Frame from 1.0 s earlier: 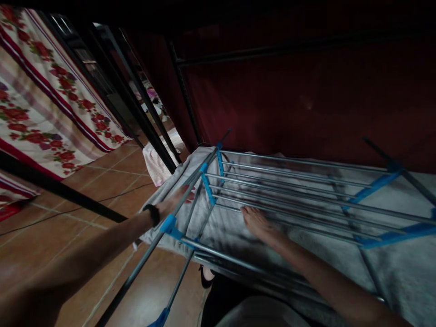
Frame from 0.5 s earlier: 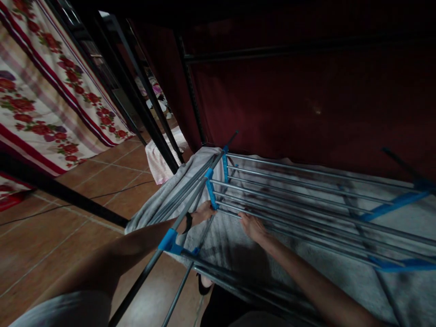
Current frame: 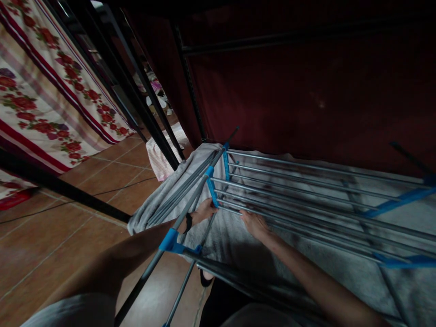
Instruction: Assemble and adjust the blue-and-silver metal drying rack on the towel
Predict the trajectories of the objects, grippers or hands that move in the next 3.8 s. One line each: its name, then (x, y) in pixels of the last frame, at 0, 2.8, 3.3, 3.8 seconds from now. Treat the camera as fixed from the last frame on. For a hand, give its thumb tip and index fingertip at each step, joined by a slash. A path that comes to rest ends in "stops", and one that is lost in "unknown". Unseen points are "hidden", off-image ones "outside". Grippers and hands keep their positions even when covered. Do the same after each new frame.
left hand: (218, 212)/(218, 209) (226, 208)/(221, 205) (228, 208)/(225, 207) (228, 205)/(225, 202)
right hand: (242, 218)/(240, 217) (250, 221)/(250, 216) (348, 254)/(343, 262) (419, 245)/(411, 244)

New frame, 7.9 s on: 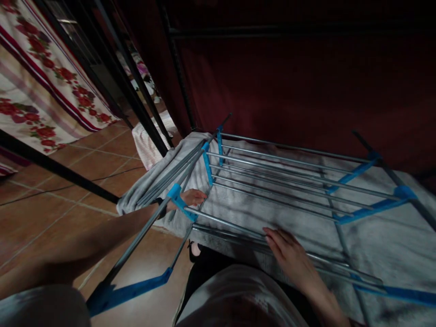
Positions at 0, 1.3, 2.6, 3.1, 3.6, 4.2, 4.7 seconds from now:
silver metal rod: (269, 239) (262, 232) (271, 228) stops
silver metal rod: (269, 247) (269, 247) (269, 247) (269, 247) (273, 246) (279, 245) (274, 244)
right hand: (270, 241)/(263, 232) (258, 236)/(261, 235) (304, 268)/(296, 263) unknown

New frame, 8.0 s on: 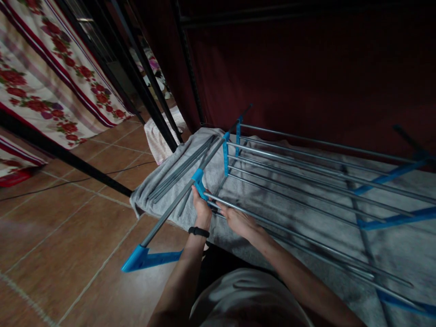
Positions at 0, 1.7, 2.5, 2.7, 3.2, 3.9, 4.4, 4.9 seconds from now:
silver metal rod: (285, 230) (275, 221) (306, 228) (308, 231) (300, 231) (294, 230) (292, 229) (283, 219)
right hand: (222, 211)/(216, 202) (231, 216)/(232, 206) (305, 227)/(290, 220) (308, 229)/(290, 222) (316, 237)/(309, 234) (320, 237)/(304, 231) (330, 242)/(315, 234) outside

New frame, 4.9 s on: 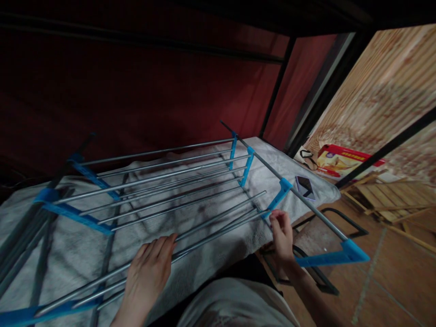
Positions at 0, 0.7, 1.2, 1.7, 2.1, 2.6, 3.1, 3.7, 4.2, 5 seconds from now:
blue-and-silver metal drying rack: (191, 202) (188, 203) (186, 205) (190, 208) (184, 207) (186, 202) stops
silver metal rod: (187, 233) (178, 233) (182, 233) (182, 233) (182, 233) (182, 233) (182, 233) (182, 233) hidden hidden
silver metal rod: (191, 246) (190, 243) (195, 245) (202, 240) (191, 264) (192, 249) (193, 243) (189, 236) (190, 230) (188, 230)
left hand: (170, 249)/(178, 237) (172, 240)/(178, 230) (186, 275)/(194, 261) (180, 264)/(189, 251) (179, 279)/(185, 270) (172, 279)/(180, 258) (180, 262)/(187, 244) (176, 253)/(184, 236) (174, 246)/(182, 234) (173, 244)/(182, 231)
right hand: (271, 215)/(271, 214) (266, 193)/(265, 190) (264, 204)/(263, 202) (265, 205)/(264, 201) (263, 204)/(263, 201) (271, 192)/(275, 181) (273, 187)/(275, 176) stops

